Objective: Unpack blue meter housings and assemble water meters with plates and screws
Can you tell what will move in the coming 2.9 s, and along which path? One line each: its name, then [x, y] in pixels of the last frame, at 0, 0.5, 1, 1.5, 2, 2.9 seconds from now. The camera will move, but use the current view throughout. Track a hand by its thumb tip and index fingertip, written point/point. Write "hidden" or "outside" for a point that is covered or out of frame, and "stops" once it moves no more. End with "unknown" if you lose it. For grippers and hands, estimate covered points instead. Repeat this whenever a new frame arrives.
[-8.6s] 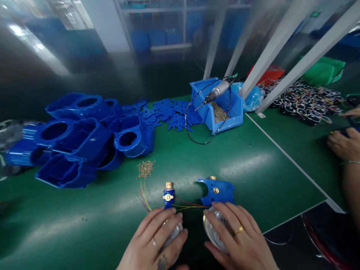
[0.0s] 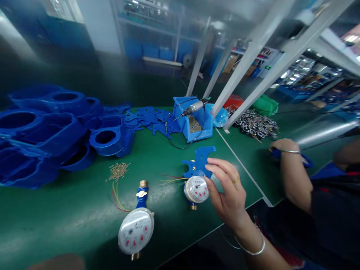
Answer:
flat blue plastic plate: [202, 161] [199, 196] [128, 256] [139, 206] [138, 191] [141, 194]
right hand: [208, 178]/[205, 168] [227, 198]/[219, 187] [175, 228]/[158, 208] [153, 201]/[154, 200] [145, 186]/[152, 195] [147, 188]/[149, 198]

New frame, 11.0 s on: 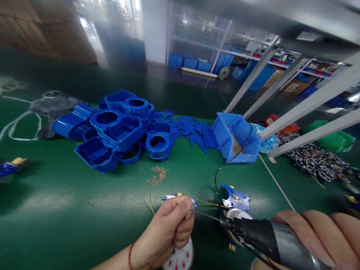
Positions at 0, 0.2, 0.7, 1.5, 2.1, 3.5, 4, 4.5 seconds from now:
water meter with white dial: [180, 256] [180, 256] [180, 256] [180, 256] [180, 256] [180, 256] [179, 260] [178, 264]
flat blue plastic plate: [172, 198] [172, 198] [172, 198] [178, 208] [178, 209] [180, 209] [180, 220] [179, 239]
corded electric screwdriver: hidden hidden [269, 239] [246, 227] [247, 228] [234, 222] [210, 193] [235, 224]
left hand: [195, 200]/[185, 220] [187, 189]/[186, 208] [162, 181]/[162, 181] [181, 193]/[172, 201] [181, 195]/[172, 206] [173, 190]/[170, 199] unknown

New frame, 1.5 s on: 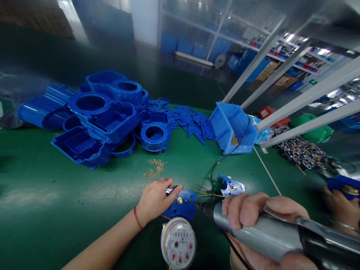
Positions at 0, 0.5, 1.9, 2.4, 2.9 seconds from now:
flat blue plastic plate: [181, 203] [182, 204] [184, 205] [187, 220] [193, 246]
corded electric screwdriver: [276, 232] [277, 234] [254, 223] [215, 187] [256, 226]
left hand: [180, 186]/[171, 194] [180, 187]/[171, 199] [172, 184]/[169, 192] unknown
right hand: [309, 252]/[279, 211] [303, 236]/[285, 216] [220, 227]/[214, 193] [183, 176]/[196, 186] [208, 218]/[223, 191]

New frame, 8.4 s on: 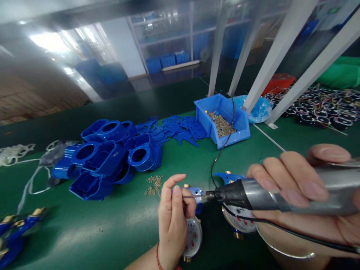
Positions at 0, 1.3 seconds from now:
water meter with white dial: [191, 235] [186, 225]
left hand: [178, 183]/[185, 177] [198, 241]/[195, 248]

